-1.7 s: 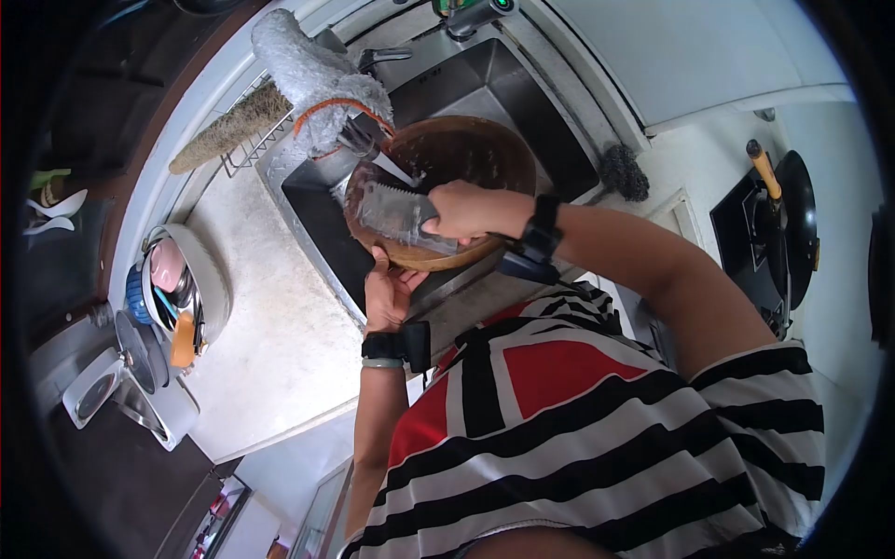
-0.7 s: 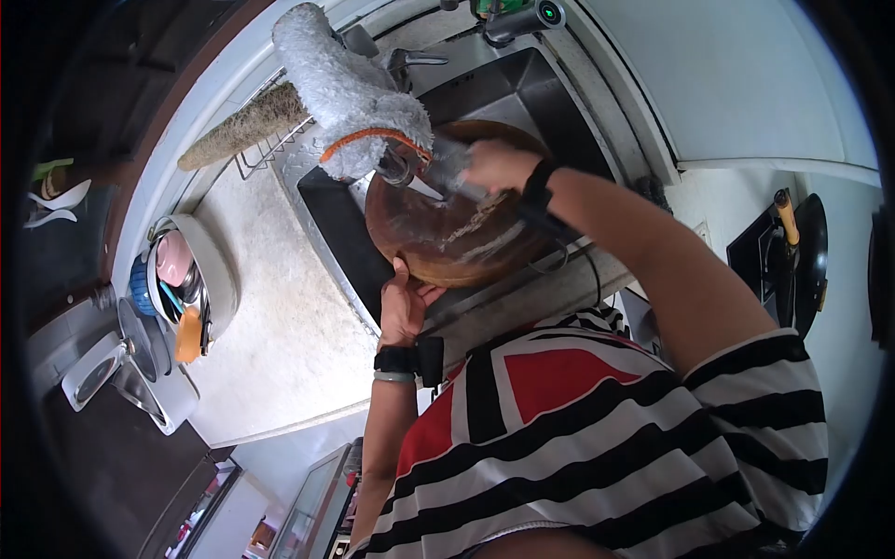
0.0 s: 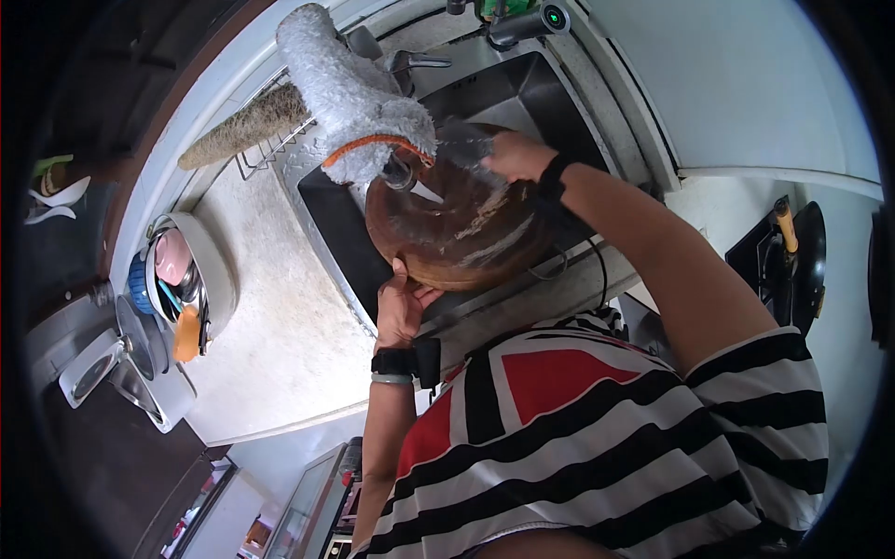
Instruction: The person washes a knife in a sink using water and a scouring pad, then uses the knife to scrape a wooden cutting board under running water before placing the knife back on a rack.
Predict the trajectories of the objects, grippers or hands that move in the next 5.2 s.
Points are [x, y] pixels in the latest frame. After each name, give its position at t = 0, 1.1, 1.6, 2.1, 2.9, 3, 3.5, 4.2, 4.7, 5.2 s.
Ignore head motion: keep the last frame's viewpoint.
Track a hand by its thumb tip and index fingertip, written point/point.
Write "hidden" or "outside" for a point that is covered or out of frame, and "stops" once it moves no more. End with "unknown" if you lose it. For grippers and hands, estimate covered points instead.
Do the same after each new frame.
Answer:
steel cleaver with black handle: [466, 145] [395, 215] [382, 209] [388, 196] [394, 202] [394, 194] [425, 211] [447, 182] [462, 175] [455, 181]
left hand: [395, 258]/[422, 260] [390, 265]/[371, 267] [397, 202]/[403, 200] [410, 196]/[409, 195] [400, 178]/[365, 225] [401, 187]/[393, 203] [430, 208]/[433, 204] [449, 200]/[445, 198] [469, 197]/[463, 194] [459, 204]/[454, 199]
right hand: [488, 164]/[499, 167] [461, 200]/[434, 188] [453, 208]/[439, 196] [454, 226]/[430, 216] [460, 231]/[432, 218] [460, 234]/[436, 217] [501, 205]/[455, 170] [514, 182]/[447, 158] [521, 156]/[468, 135] [523, 134]/[507, 119]

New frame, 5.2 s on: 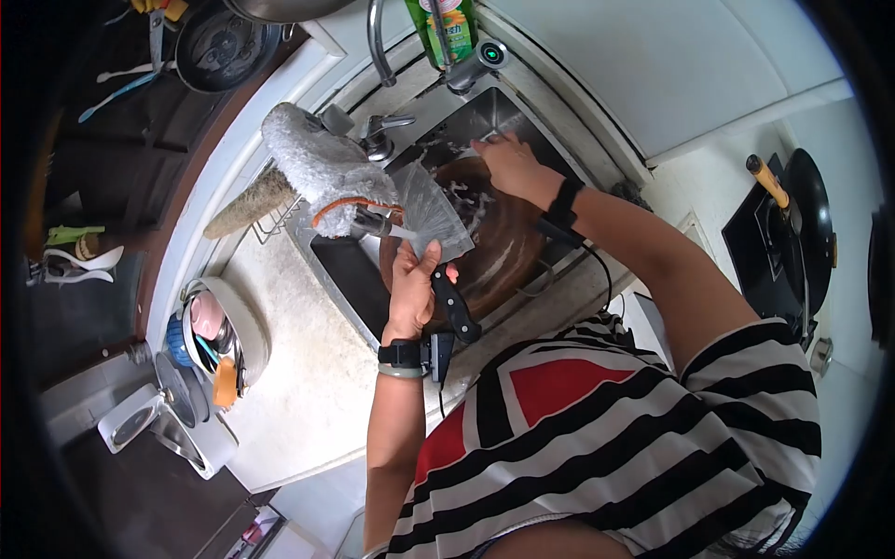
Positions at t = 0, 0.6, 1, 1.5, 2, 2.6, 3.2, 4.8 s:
steel cleaver with black handle: [431, 221] [412, 234] [420, 228] [414, 240] [424, 261] [350, 400] [174, 548] hidden
left hand: [437, 240]/[435, 236] [422, 246]/[413, 227] [430, 246]/[420, 226] [430, 262]/[422, 247] [424, 267]/[437, 253] [343, 371]/[392, 360] [253, 423]/[258, 408] unknown
right hand: [491, 167]/[476, 156] [414, 232]/[414, 251] [413, 240]/[419, 254] [430, 166]/[401, 120] [477, 266]/[422, 224] [326, 354]/[357, 327] unknown

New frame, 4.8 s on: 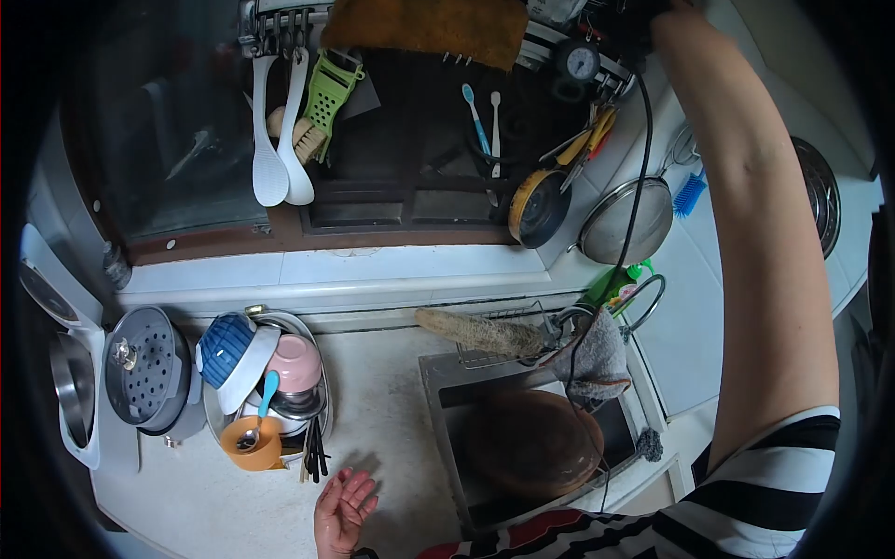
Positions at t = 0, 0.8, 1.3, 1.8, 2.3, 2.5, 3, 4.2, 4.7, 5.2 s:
steel cleaver with black handle: hidden hidden [507, 319] [507, 319] [460, 259] [467, 256] [525, 95] outside outside outside

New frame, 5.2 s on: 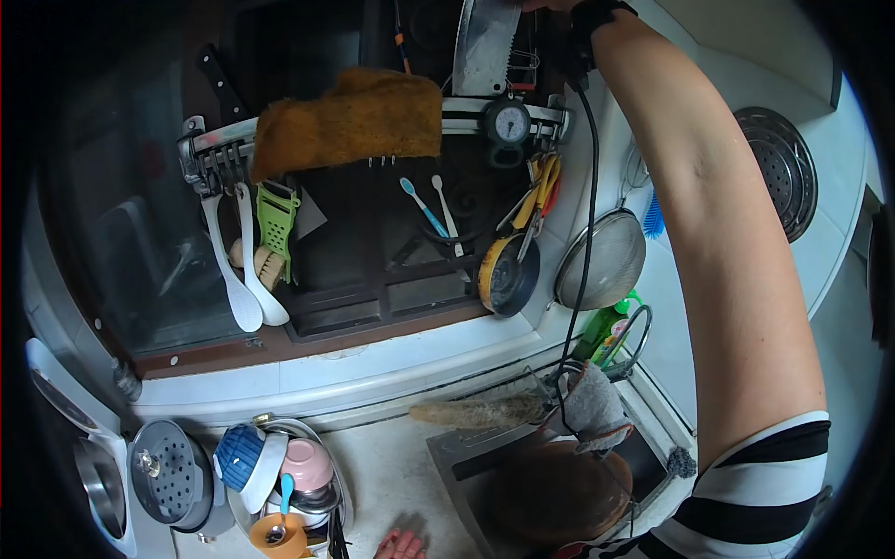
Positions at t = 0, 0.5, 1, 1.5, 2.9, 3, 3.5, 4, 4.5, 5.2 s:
steel cleaver with black handle: [469, 62] [472, 78] [491, 146] [488, 152] hidden hidden hidden [494, 172] stops
round wooden cutting board: [561, 493] [561, 493] [561, 493] [561, 493] [561, 493] [561, 493] [560, 493] [559, 491] [564, 490] [585, 479]

